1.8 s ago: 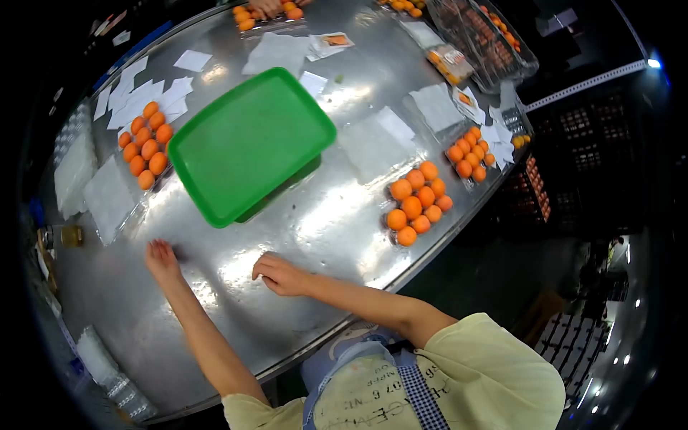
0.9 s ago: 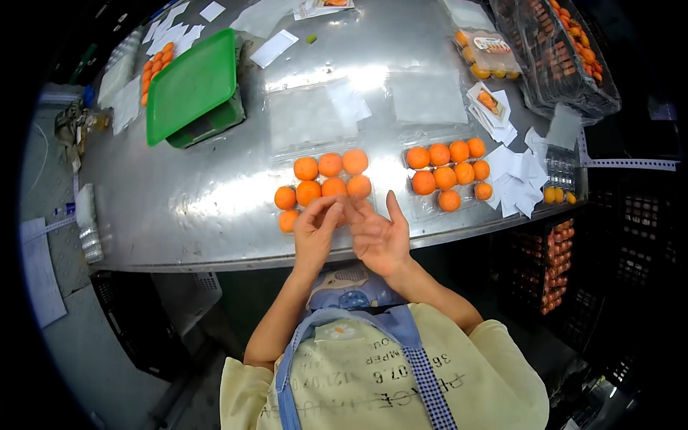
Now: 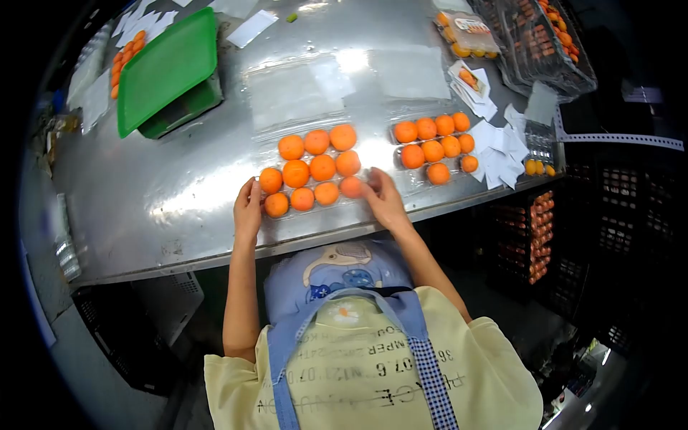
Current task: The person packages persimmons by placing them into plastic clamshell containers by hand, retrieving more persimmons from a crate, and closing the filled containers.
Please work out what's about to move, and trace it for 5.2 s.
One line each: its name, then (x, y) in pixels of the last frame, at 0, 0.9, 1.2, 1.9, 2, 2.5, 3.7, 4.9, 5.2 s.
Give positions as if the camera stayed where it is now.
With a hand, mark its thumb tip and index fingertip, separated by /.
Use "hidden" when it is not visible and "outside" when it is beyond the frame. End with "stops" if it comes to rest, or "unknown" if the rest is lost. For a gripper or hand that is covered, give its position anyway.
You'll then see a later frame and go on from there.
orange persimmon: (347, 163) (347, 163) (360, 163) (366, 187) (364, 189) (353, 197) (409, 190) (414, 182) (417, 181)
clear plastic clamshell container: (308, 171) (322, 169) stops
left hand: (255, 183)/(254, 178) (266, 206)/(259, 198) (268, 209)/(262, 201) (370, 200)/(358, 164) (366, 201)/(355, 164) (333, 181)/(367, 179) (388, 189)/(388, 197) (295, 201)/(299, 196) (283, 210)/(286, 205)
right hand: (360, 185)/(369, 171) (373, 171)/(376, 147) (363, 172)/(369, 149) (389, 200)/(397, 162) (394, 197)/(402, 156) (389, 210)/(385, 171) (418, 201)/(417, 172) (398, 195)/(406, 171) (351, 205)/(347, 190)

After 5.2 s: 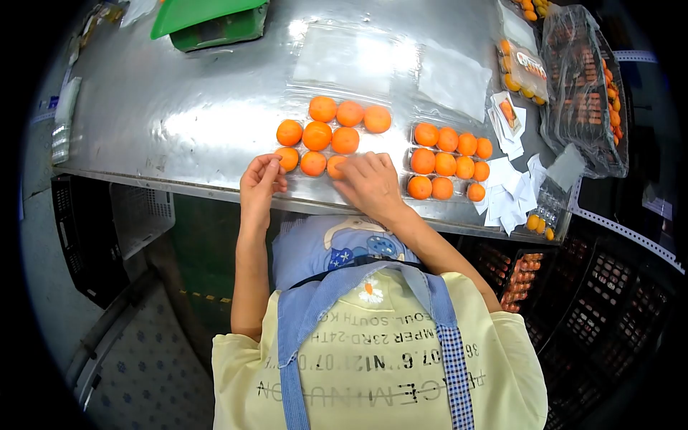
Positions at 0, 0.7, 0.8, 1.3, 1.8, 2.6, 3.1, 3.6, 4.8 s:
small orange persimmon: (338, 167) (338, 167) (339, 169) (340, 172) (339, 186) (338, 188) (620, 111) hidden hidden
left hand: (275, 160)/(280, 157) (265, 167)/(269, 163) (265, 167)/(270, 163) (278, 168)/(283, 163) (324, 183)/(338, 167) (330, 185)/(337, 165) (339, 177)/(348, 167) (294, 169)/(301, 162) (533, 118)/(528, 101)
right hand: (344, 182)/(346, 165) (333, 179)/(332, 155) (335, 180)/(333, 156) (340, 187)/(337, 159) (342, 202)/(341, 172) (342, 196)/(341, 166) (625, 113)/(611, 103) (446, 133)/(443, 120) (628, 161)/(636, 159)

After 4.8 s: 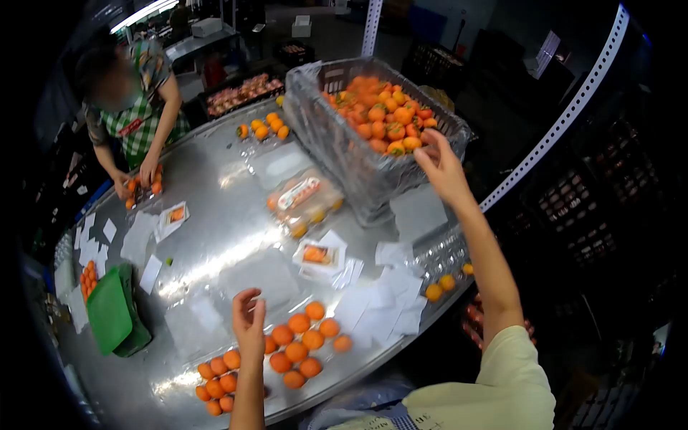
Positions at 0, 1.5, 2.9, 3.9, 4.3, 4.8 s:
reddish-orange persimmon: hidden hidden hidden hidden (372, 85) (321, 74)
left hand: (262, 302)/(254, 290) (355, 135)/(340, 119) stops
right hand: (414, 158)/(424, 133) (345, 91)/(354, 79) (391, 104)/(407, 98) (378, 76)/(385, 82) (363, 86)/(380, 85) (335, 64)/(341, 67)

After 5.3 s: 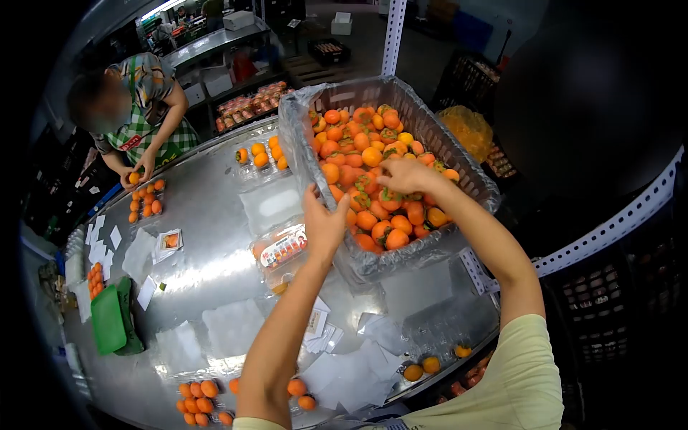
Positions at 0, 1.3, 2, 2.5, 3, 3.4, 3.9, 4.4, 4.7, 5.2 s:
large orange persimmon: (210, 388) (210, 388) (210, 388) (210, 388) (210, 388) (210, 388) (209, 387) (199, 399) (189, 413) (190, 413)
plastic-lined crate of persimmons: (385, 174) hidden (228, 298) stops
left hand: (342, 203)/(317, 186) outside/(180, 426) (164, 413)/(167, 411) (159, 402)/(167, 411) (157, 402)/(154, 392) (164, 404)/(159, 395) (166, 404)/(164, 397) (168, 405)/(167, 399) (172, 416)/(172, 406) (171, 415)/(174, 405)
right hand: (379, 181)/(384, 174) (226, 412)/(224, 411) (209, 405)/(215, 416) (208, 395)/(213, 397) (201, 405)/(192, 393) (199, 410)/(192, 398) (205, 397)/(194, 382) (188, 412)/(185, 393) (183, 425)/(174, 404) (184, 425)/(175, 405)

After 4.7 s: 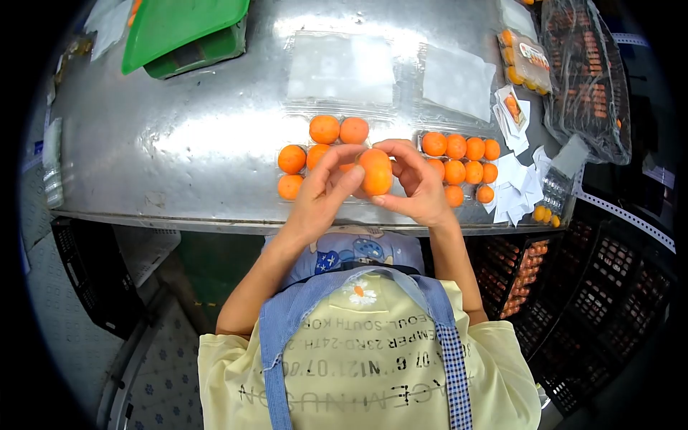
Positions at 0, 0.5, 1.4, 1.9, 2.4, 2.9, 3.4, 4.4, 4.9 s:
large orange persimmon: (374, 172) (368, 173) (353, 175) (342, 162) (333, 157) (343, 172) (376, 189) (470, 196) (468, 194)
left hand: (364, 176)/(363, 150) (357, 172)/(361, 150) (359, 193)/(354, 164) (339, 169)/(337, 137) (308, 148)/(345, 146) (320, 153)/(352, 154) (386, 195)/(374, 170) (427, 222)/(425, 211) (442, 217)/(439, 206)
right hand: (375, 199)/(377, 146) (369, 199)/(371, 149) (362, 188)/(367, 155) (381, 159)/(363, 161) (371, 167)/(366, 153) (356, 176)/(359, 153) (383, 214)/(391, 171) (477, 213)/(490, 193) (477, 212)/(487, 194)

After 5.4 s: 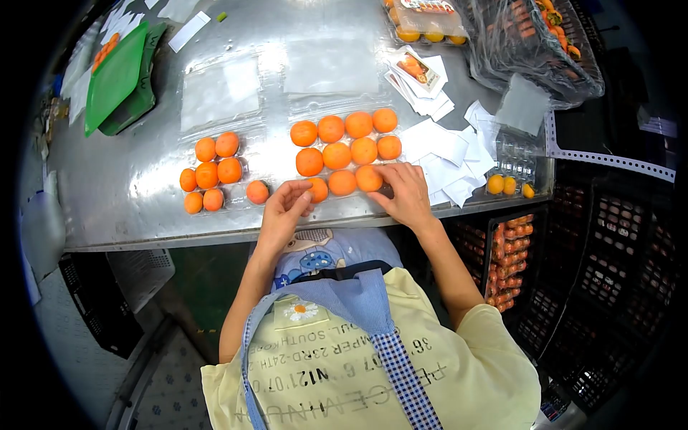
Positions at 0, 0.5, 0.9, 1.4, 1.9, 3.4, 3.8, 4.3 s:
orange persimmon: (316, 190) (316, 190) (316, 190) (301, 192) (113, 186) (90, 121) stops
large orange persimmon: (369, 178) (369, 178) (369, 178) (365, 172) (154, 144) (122, 88) stops
clear plastic clamshell container: (348, 154) (348, 154) (349, 153) (334, 146) (127, 132) (104, 90) stops
left hand: (308, 195)/(310, 185) (275, 103)/(265, 97) (288, 90)/(277, 93) (262, 72)/(258, 75) (86, 91)/(88, 94) unknown
right hand: (377, 192)/(380, 169) (405, 189)/(401, 186) (396, 185)/(394, 189) (397, 176)/(399, 180) (177, 137)/(182, 141) unknown

